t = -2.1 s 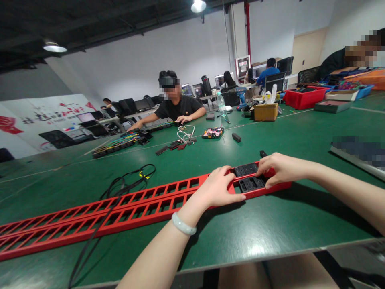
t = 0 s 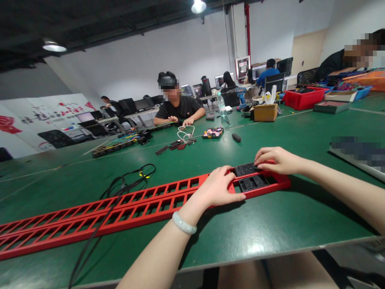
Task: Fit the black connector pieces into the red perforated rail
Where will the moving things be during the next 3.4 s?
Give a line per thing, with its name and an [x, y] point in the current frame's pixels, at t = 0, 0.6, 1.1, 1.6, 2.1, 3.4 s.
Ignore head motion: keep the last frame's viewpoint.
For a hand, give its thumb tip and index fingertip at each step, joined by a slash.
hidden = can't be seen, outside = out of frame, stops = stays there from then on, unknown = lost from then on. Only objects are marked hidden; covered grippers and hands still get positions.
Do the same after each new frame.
black connector piece: [264, 154] [264, 155] [264, 154] [266, 161] [268, 174] [268, 177]
right hand: [261, 168]/[256, 168] [267, 157]/[261, 151] [267, 157]/[261, 151] [273, 167]/[263, 158] [275, 181]/[266, 170] [275, 186]/[267, 173]

